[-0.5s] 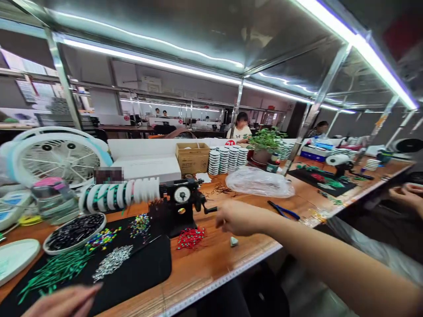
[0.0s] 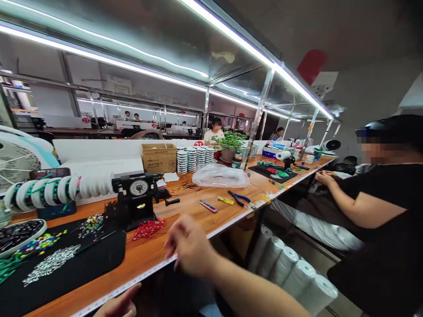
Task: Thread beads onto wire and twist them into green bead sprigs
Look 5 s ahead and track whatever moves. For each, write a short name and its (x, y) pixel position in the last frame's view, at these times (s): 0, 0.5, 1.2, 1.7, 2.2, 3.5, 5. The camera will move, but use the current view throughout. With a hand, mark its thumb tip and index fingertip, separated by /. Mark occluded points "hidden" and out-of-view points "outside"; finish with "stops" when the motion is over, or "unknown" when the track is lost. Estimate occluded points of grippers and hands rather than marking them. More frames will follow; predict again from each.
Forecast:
right hand: (174, 233)/(165, 241) outside outside outside outside outside outside

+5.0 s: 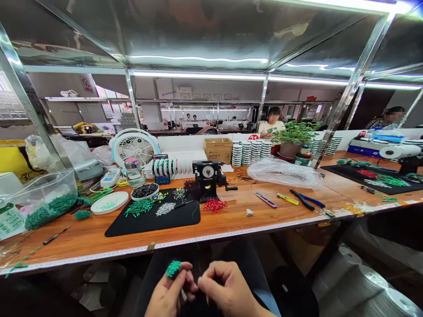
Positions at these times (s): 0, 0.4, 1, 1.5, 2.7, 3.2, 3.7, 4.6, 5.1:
bundle of green beads on wire loops: (173, 269) (189, 271) (173, 269) (171, 268) hidden hidden (181, 277) (128, 294) (159, 295)
thin wire strand: (198, 275) (199, 266) (201, 296) (201, 295) hidden hidden hidden hidden hidden
left hand: (190, 268)/(188, 269) (201, 278)/(202, 284) (188, 274)/(186, 277) (187, 273)/(185, 273) unknown
right hand: (198, 284)/(202, 297) (196, 269)/(200, 281) (204, 300)/(206, 297) (205, 296)/(206, 293) (233, 280)/(231, 285) unknown

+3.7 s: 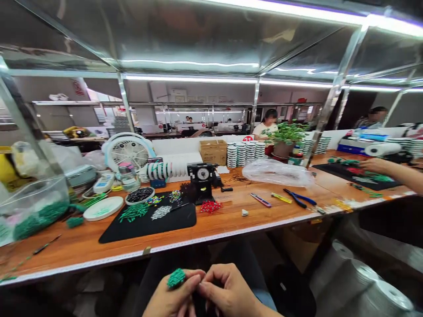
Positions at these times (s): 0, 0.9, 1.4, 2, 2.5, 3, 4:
bundle of green beads on wire loops: (176, 279) (124, 298) (155, 297) (140, 212) (122, 210) (170, 290) (165, 301)
left hand: (196, 273)/(202, 284) (155, 276)/(149, 294) (166, 265)/(165, 278) (137, 217)/(136, 214) (135, 207)/(132, 210) (195, 278)/(195, 300) (193, 283)/(187, 301)
right hand: (198, 285)/(206, 295) (240, 304)/(242, 312) (186, 307)/(189, 306) (195, 302)/(201, 307) (197, 290)/(204, 297) (196, 267)/(200, 278) (200, 279)/(201, 293)

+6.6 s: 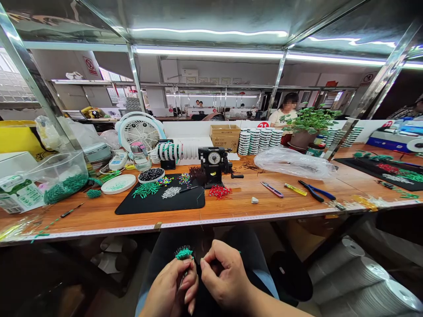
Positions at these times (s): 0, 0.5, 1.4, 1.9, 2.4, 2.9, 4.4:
thin wire strand: (202, 252) (202, 251) (201, 251) (197, 251) (193, 276) (199, 250) hidden
left hand: (194, 258)/(193, 272) (194, 256)/(191, 271) (192, 253)/(192, 268) (197, 258)/(198, 264) (190, 253)/(184, 264) (204, 261)/(206, 269) unknown
right hand: (205, 262)/(208, 272) (207, 262)/(209, 272) (205, 261)/(208, 271) (198, 257)/(192, 262) (202, 286)/(204, 290) (199, 250)/(201, 260) (204, 278)/(210, 279)

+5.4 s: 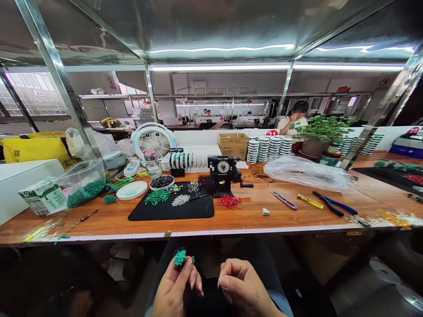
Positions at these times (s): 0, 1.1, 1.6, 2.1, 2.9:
bundle of green beads on wire loops: (180, 258) (183, 259) (203, 269) (193, 263) (179, 259)
thin wire strand: hidden (200, 290) (212, 259) (210, 263) (208, 292)
left hand: (196, 260)/(194, 271) (196, 261)/(192, 272) (217, 275)/(218, 285) (205, 266)/(204, 280) (193, 259)/(192, 277)
right hand: (221, 280)/(225, 286) (205, 299)/(209, 308) (208, 264)/(210, 276) (210, 268)/(212, 279) (211, 294)/(211, 300)

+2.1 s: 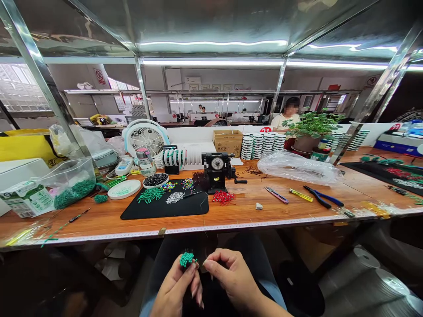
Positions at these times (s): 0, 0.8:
bundle of green beads on wire loops: (186, 260) (172, 256)
thin wire strand: (204, 258) (202, 287)
left hand: (198, 262)/(198, 275) (187, 255)/(185, 273)
right hand: (204, 263)/(206, 274) (205, 288)/(205, 294)

